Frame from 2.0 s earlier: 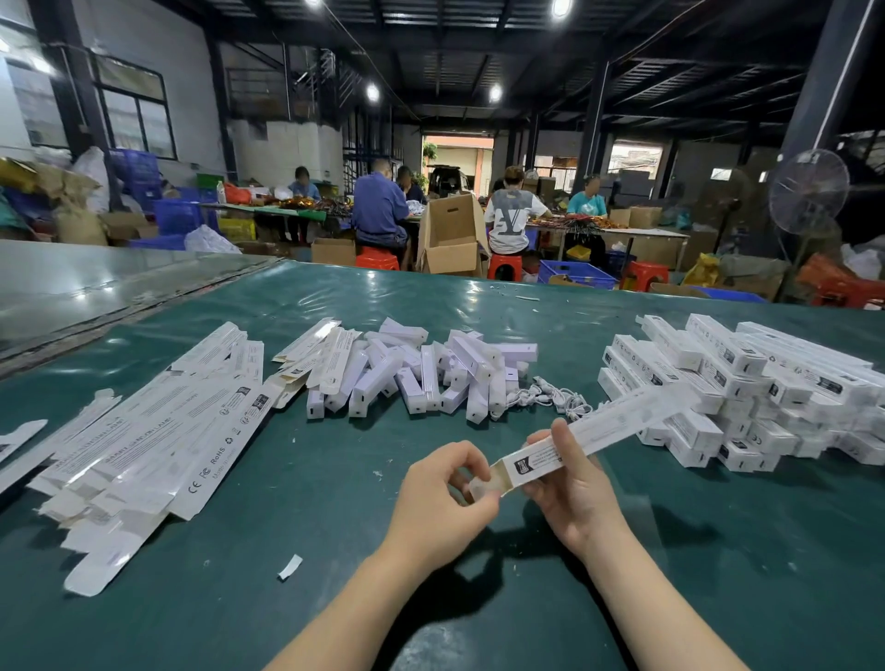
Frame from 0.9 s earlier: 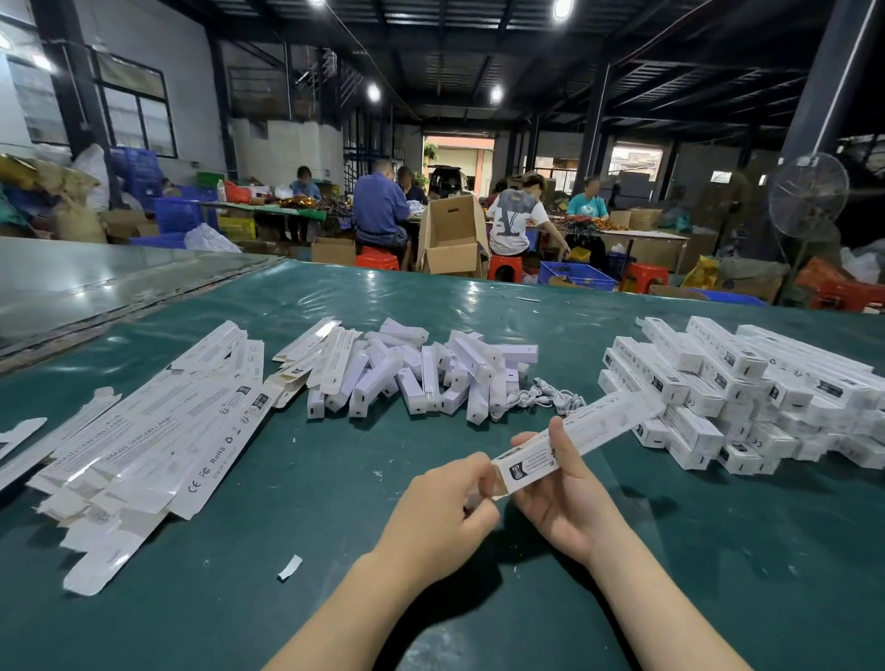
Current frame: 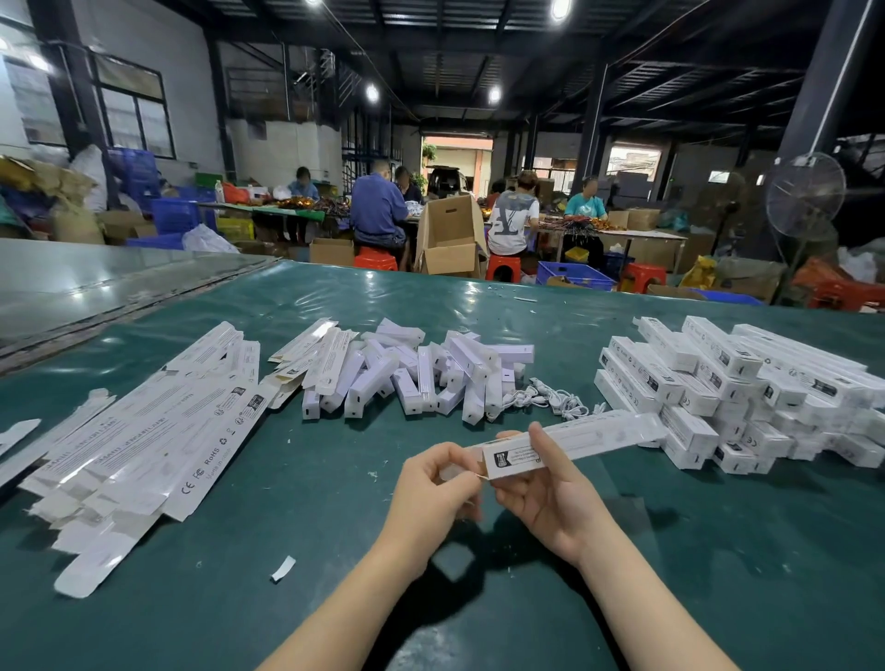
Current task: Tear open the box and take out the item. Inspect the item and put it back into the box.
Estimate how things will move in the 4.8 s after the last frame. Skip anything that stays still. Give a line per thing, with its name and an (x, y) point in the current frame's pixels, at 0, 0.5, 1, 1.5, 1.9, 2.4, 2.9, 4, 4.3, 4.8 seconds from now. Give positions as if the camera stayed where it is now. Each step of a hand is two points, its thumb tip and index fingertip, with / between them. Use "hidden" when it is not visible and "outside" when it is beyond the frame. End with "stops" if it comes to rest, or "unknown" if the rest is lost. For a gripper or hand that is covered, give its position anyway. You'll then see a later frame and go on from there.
long white product box: (570, 443) (563, 445) (566, 444) (577, 446) (620, 451) (499, 420) (492, 425) (502, 476) (512, 477) (514, 483)
white bar lamp: (371, 382) (371, 382) (371, 382) (371, 382) (371, 382) (371, 382) (393, 397) (380, 387) (381, 387) (390, 387)
left hand: (480, 487)/(483, 487) (460, 452)/(456, 454) (486, 454)/(478, 472) (471, 451)/(470, 451) (524, 493)/(520, 430) (423, 439)/(419, 396) (386, 406)/(387, 425) (414, 391)/(412, 381) (420, 406)/(411, 390) (427, 409)/(432, 405)
right hand: (522, 430)/(490, 441) (501, 442)/(478, 453) (515, 436)/(480, 446) (509, 433)/(484, 444) (534, 427)/(525, 437) (507, 446)/(525, 429) (496, 443)/(521, 446) (499, 459)/(489, 525) (506, 454)/(500, 536) (511, 455)/(487, 528)

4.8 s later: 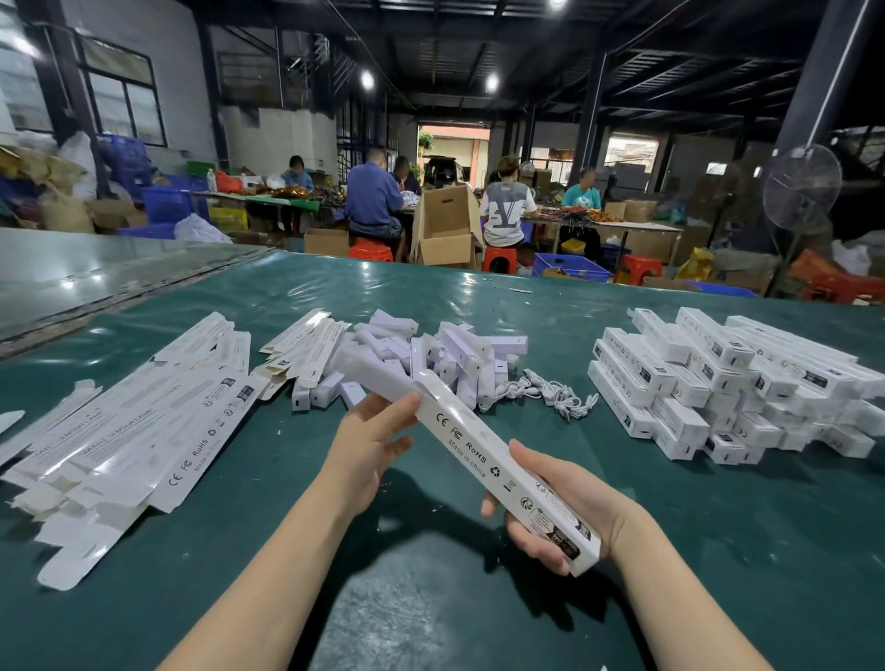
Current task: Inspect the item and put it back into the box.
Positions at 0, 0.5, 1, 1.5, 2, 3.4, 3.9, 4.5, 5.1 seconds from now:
long white product box: (505, 473) (497, 474) (500, 470) (460, 426) (376, 473) (373, 483) (371, 480) (361, 483) (360, 483)
white bar lamp: (379, 378) (377, 385) (414, 397) hidden hidden hidden hidden hidden hidden
coiled white cable: hidden hidden hidden hidden (562, 404) (489, 459) (487, 459) (463, 465) (464, 454)
left hand: (417, 399)/(423, 396) (390, 385)/(392, 379) (419, 391)/(413, 377) (460, 407)/(442, 380) (420, 461)/(426, 444) (450, 459)/(475, 418) (446, 458)/(453, 437) (437, 468)/(465, 426) (442, 470)/(453, 438)
right hand: (502, 446)/(476, 519) (498, 448)/(475, 520) (499, 445)/(467, 507) (452, 446)/(444, 418) (535, 429)/(545, 412) (488, 454)/(488, 454) (481, 449)/(478, 440) (458, 486)/(465, 465) (460, 464)/(464, 445)

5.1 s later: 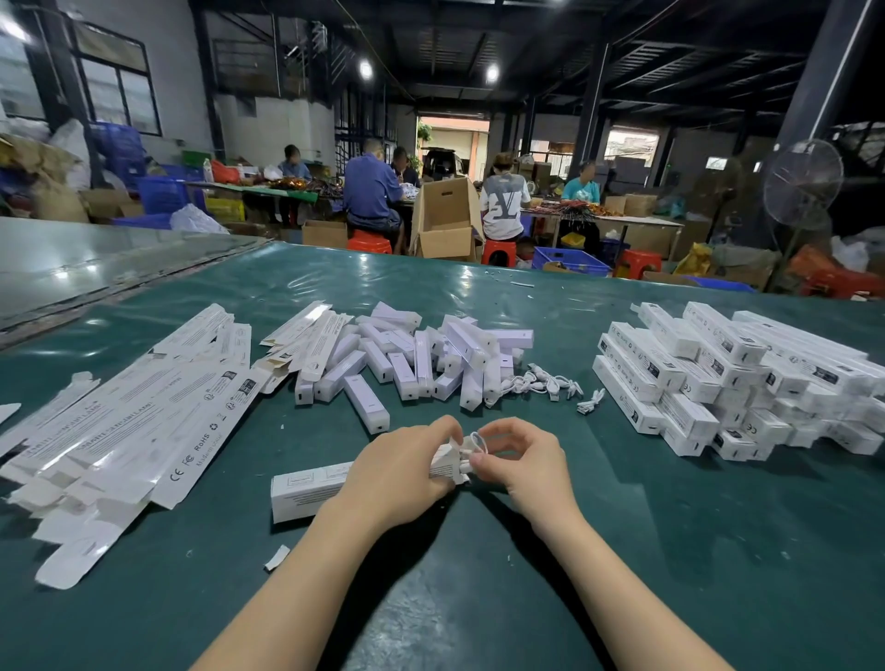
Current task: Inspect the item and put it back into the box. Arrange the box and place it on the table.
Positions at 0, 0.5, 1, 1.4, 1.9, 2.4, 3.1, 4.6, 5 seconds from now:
long white product box: (366, 480) (369, 476) (371, 468) (378, 469) (386, 464) stops
left hand: (450, 468)/(461, 435) (451, 472)/(465, 443) (455, 466)/(462, 440) (460, 470)/(473, 444) (465, 462)/(484, 432) (456, 458)/(470, 404) (462, 476)/(481, 455) (469, 437)/(466, 389) (466, 454)/(476, 371)
right hand: (468, 462)/(473, 443) (466, 469)/(450, 452) (462, 464)/(458, 462) (469, 468)/(462, 460) (469, 457)/(481, 450) (468, 452)/(462, 440) (465, 453)/(483, 418) (475, 453)/(450, 434) (466, 469)/(438, 407)

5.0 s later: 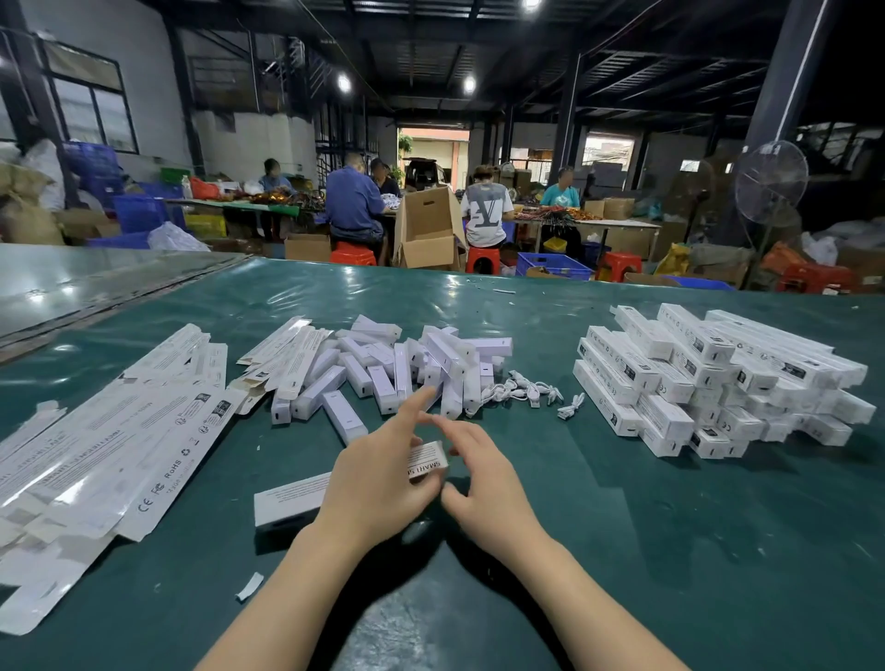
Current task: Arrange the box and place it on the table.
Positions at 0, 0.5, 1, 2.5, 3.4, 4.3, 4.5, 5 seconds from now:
long white product box: (353, 483) (564, 369) (678, 339) (688, 334) stops
long white product box: (148, 465) (148, 465) (148, 465) (175, 457) (459, 448) (512, 421) stops
left hand: (443, 466)/(449, 383) (426, 449)/(401, 368) (428, 458)/(404, 379) (247, 462)/(224, 434) (471, 448)/(497, 417) (420, 440)/(418, 425) (430, 459)/(422, 425) (414, 460)/(421, 455)
right hand: (445, 481)/(415, 421) (569, 410)/(582, 405) (675, 357)/(684, 344) (511, 451)/(496, 448) (455, 425)/(461, 442) (521, 396)/(505, 416) (527, 394)/(509, 413) (517, 399)/(509, 423)

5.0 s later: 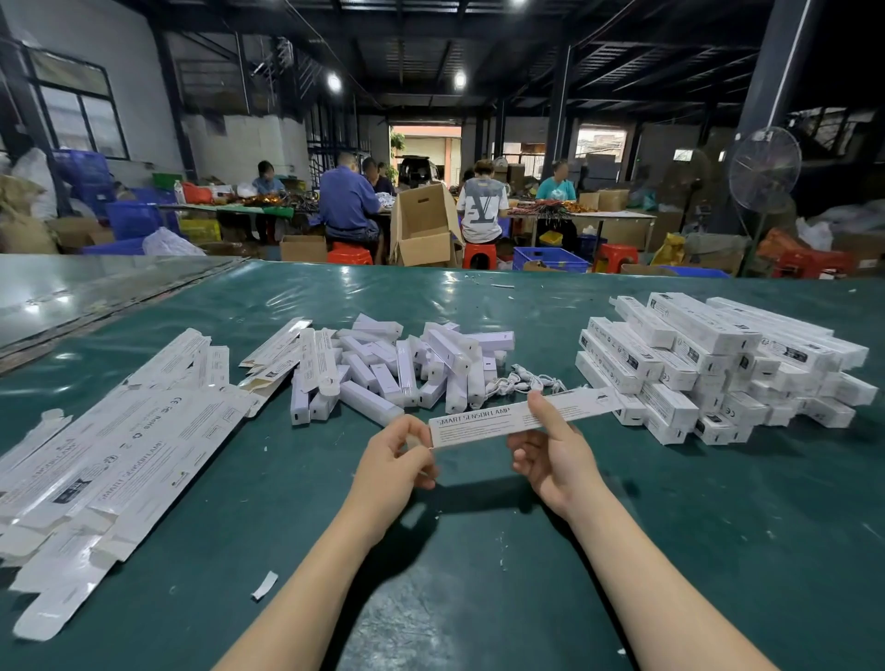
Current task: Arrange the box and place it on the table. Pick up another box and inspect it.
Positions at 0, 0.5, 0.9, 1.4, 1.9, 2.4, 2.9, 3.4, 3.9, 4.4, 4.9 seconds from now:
long white product box: (520, 418) (522, 412) (524, 413) (516, 412) (516, 415) (515, 413) (513, 413) (554, 399) (539, 368) (463, 404) (500, 369)
white bar lamp: (369, 404) (369, 404) (369, 404) (369, 404) (369, 404) (369, 404) (369, 404) (369, 404) (369, 404) (371, 401) (373, 426)
left hand: (422, 455)/(429, 449) (426, 447)/(447, 440) (416, 452)/(452, 432) (411, 441)/(436, 431) (410, 436)/(416, 434) (414, 431)/(404, 423) (415, 412)/(412, 413) (525, 439)/(483, 371) (501, 494)/(503, 465) (424, 430)/(403, 387) (364, 432)/(342, 413)
right hand: (523, 391)/(516, 415) (523, 387)/(519, 412) (528, 389)/(519, 411) (519, 390)/(509, 417) (518, 393)/(508, 421) (517, 392)/(505, 418) (520, 392)/(505, 418) (570, 377)/(536, 400) (503, 402)/(507, 404) (483, 438)/(488, 427) (488, 411)/(513, 415)

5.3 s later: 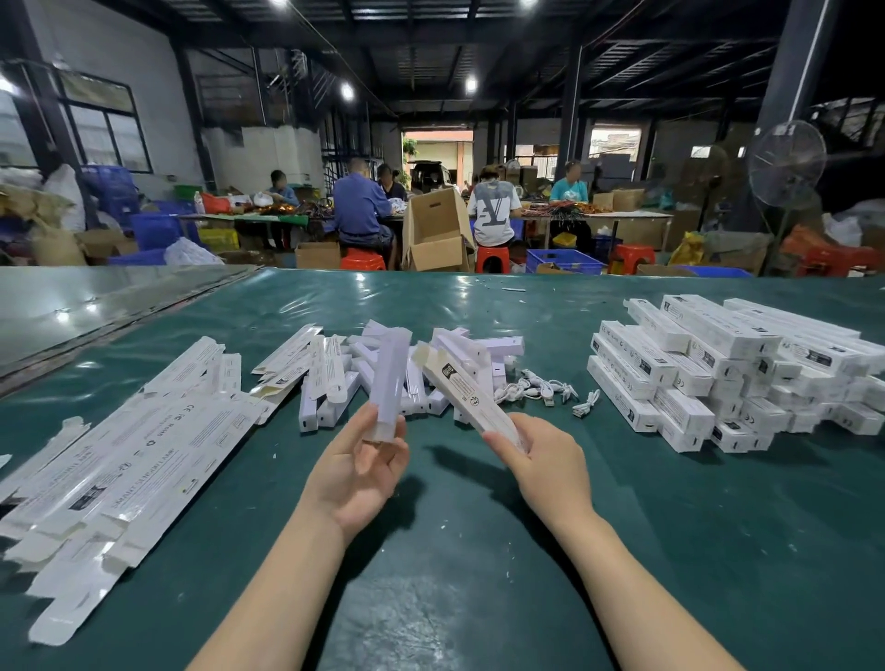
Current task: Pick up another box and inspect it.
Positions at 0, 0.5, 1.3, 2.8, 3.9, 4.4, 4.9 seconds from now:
long white product box: (469, 397) (455, 423) (456, 432) (464, 424) (412, 489) (414, 502) (424, 509)
white bar lamp: (389, 385) (342, 395) (348, 404) hidden hidden hidden hidden
coiled white cable: (585, 404) (585, 404) (585, 404) (585, 404) (561, 407) (519, 460) (529, 444)
left hand: (381, 406)/(397, 401) (337, 411)/(350, 398) (314, 385)/(297, 379) (415, 413)/(380, 388) (445, 490)/(469, 442) (469, 491)/(468, 460) (505, 496)/(523, 444)
right hand: (485, 425)/(495, 434) (469, 448)/(469, 433) (472, 457)/(474, 443) (467, 437)/(476, 433) (537, 422)/(551, 420) (538, 447)/(530, 454) (521, 448)/(529, 424)

